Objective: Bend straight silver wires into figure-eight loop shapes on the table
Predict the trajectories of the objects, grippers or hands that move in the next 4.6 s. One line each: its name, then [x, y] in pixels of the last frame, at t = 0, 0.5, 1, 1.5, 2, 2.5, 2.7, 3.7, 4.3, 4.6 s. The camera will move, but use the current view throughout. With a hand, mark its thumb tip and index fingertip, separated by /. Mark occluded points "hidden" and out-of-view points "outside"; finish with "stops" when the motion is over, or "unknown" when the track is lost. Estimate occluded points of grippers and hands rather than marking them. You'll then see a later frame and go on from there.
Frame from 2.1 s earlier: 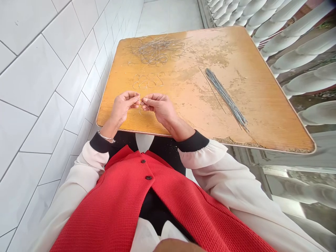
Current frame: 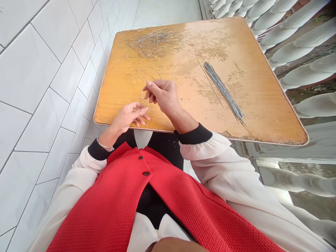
thin silver wire: [144, 99] [144, 100] [143, 102] [142, 100] [142, 99] [141, 100] [139, 101] [139, 97] [160, 80] [168, 80]
left hand: [151, 106]/[144, 110] [145, 110]/[145, 108] [142, 110]/[143, 108] [144, 108]/[145, 106] [144, 105]/[143, 104] [140, 98]/[138, 102] [137, 97]/[136, 100] [137, 92]/[135, 96] [147, 80]/[146, 81] [144, 89]/[146, 86]
right hand: [142, 78]/[145, 93] [142, 82]/[146, 95] [141, 85]/[145, 97] [144, 79]/[143, 93] [142, 95]/[143, 102] [138, 97]/[144, 104] [138, 100]/[142, 105] [142, 97]/[142, 105] [160, 84]/[164, 87] [173, 80]/[173, 80]

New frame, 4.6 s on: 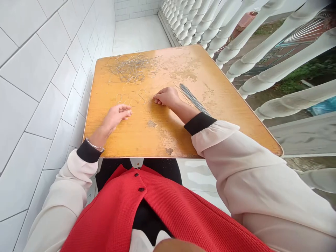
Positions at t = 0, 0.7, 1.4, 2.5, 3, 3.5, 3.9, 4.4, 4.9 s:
thin silver wire: [151, 99] [151, 99] [155, 93] [148, 97] [147, 97] [149, 97] [149, 94] stops
left hand: [130, 113]/[131, 110] [133, 116]/[134, 114] [141, 104]/[143, 105] [158, 117]/[156, 103] [145, 92]/[144, 92] [147, 92]/[148, 93] [148, 88]/[149, 88] [148, 89]/[151, 88] [144, 88]/[146, 87]
right hand: [155, 99]/[155, 100] [156, 100]/[154, 98] [165, 91]/[160, 89] [152, 91]/[147, 93] [151, 91]/[149, 93] [150, 89]/[149, 92] [151, 88]/[151, 89] stops

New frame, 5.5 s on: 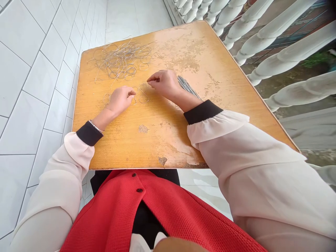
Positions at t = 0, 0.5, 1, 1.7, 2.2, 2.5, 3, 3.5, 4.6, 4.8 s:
thin silver wire: [144, 92] [144, 95] [143, 94] [132, 99] stops
left hand: [131, 96]/[135, 95] [139, 102]/[145, 103] unknown
right hand: [148, 81]/[146, 84] [148, 98]/[145, 102] [148, 99]/[144, 103] [147, 101]/[145, 104] [146, 96]/[141, 86] [142, 103]/[138, 89] [143, 100]/[139, 85] [157, 91]/[153, 95] [213, 99]/[213, 98] [211, 96]/[212, 99]

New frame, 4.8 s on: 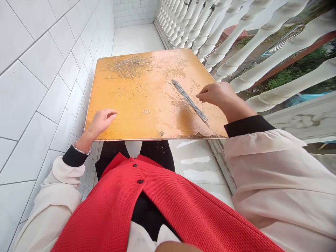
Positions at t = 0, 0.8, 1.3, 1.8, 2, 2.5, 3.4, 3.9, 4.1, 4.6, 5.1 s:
thin silver wire: hidden [139, 104] [136, 101] [133, 95] [133, 97] [132, 99] [131, 105] [131, 111] [131, 113] [133, 121] [134, 122]
left hand: [115, 116]/[118, 116] [125, 98]/[128, 96] [120, 94]/[123, 98] [125, 89]/[127, 93] [127, 89]/[128, 93] [128, 94]/[130, 94] [129, 100]/[129, 102] [129, 104]/[130, 105] [131, 107]/[131, 109] [132, 99]/[134, 106] [132, 102]/[134, 106]
right hand: [198, 97]/[199, 100] [146, 106]/[146, 108] [137, 104]/[142, 106] [133, 95]/[139, 100] [132, 95]/[138, 100] [132, 96]/[136, 99] [130, 105]/[132, 109] [128, 110]/[134, 116] [129, 110]/[135, 115] [127, 116]/[134, 120] [127, 116]/[134, 120]

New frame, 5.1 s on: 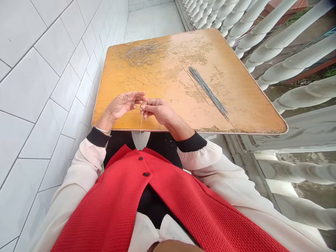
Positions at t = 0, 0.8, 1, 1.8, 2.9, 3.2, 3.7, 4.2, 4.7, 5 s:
thin silver wire: [142, 112] [141, 112] [142, 111] [141, 113] [136, 107] [135, 105] [132, 104] [133, 107] stops
left hand: [141, 91]/[143, 95] [137, 92]/[138, 98] [136, 94]/[137, 100] [141, 102]/[140, 107] [137, 104]/[135, 101] [137, 103]/[135, 100] [133, 103]/[133, 99] [135, 108]/[134, 105] [136, 109]/[135, 106] [137, 112]/[137, 108]
right hand: [135, 106]/[142, 111] [136, 103]/[144, 109] [137, 104]/[141, 107] [141, 99]/[142, 99] [142, 109]/[143, 112] [131, 122]/[133, 124] [134, 120]/[138, 122] [148, 108]/[150, 108] [148, 101]/[146, 106] [145, 100]/[143, 111]

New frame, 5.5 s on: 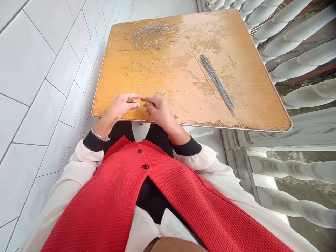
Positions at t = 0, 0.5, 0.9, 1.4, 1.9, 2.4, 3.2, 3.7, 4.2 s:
thin silver wire: [140, 98] [137, 101] [139, 100] [139, 103] [141, 103] [145, 100] [147, 103] [147, 105] [146, 103]
left hand: [138, 106]/[144, 99] [136, 110]/[143, 101] [135, 106]/[141, 96] [137, 105]/[142, 95] [140, 103]/[142, 92] [140, 99]/[140, 102] [142, 101]/[141, 103] [142, 104]/[141, 105] [141, 104]/[142, 107]
right hand: [144, 103]/[139, 103] [142, 106]/[136, 104] [141, 104]/[138, 101] [141, 104]/[137, 103] [139, 97]/[144, 102] [149, 88]/[147, 92] [151, 78]/[148, 94] [153, 77]/[147, 94] [150, 80]/[148, 97]

